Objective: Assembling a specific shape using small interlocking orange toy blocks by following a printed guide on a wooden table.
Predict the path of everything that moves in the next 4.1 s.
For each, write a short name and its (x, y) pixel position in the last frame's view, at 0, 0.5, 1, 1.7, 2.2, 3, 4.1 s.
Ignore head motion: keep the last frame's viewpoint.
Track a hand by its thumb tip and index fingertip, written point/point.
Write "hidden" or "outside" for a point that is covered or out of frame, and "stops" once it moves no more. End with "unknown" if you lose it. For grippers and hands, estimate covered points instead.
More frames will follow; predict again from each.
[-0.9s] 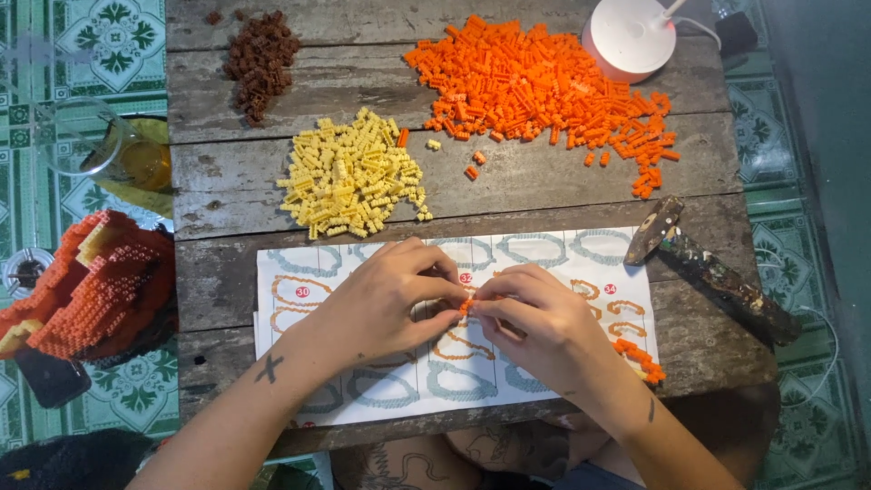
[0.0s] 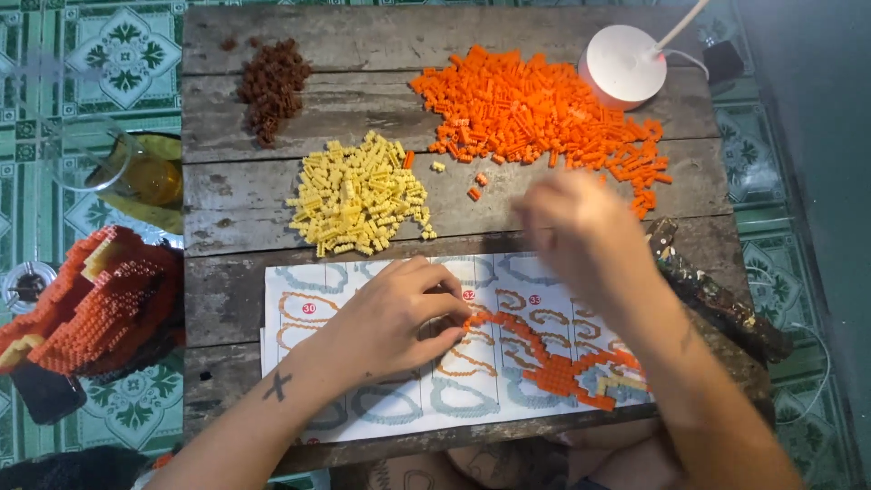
orange and yellow looped block assembly: (558, 372) (567, 368) (563, 372) (573, 357) (584, 359) (574, 364) (570, 373)
left hand: (458, 333)/(460, 324) (465, 346)/(469, 335) (467, 344)/(469, 333) (469, 347)/(472, 333) (470, 349)/(469, 336) (466, 356)/(470, 344) (467, 353)/(467, 344)
right hand: (521, 220)/(535, 230) (516, 151)/(521, 146) (536, 374)/(530, 353) (503, 375)/(502, 363) (506, 386)/(500, 367) (525, 399)/(527, 389) (491, 375)/(493, 360)

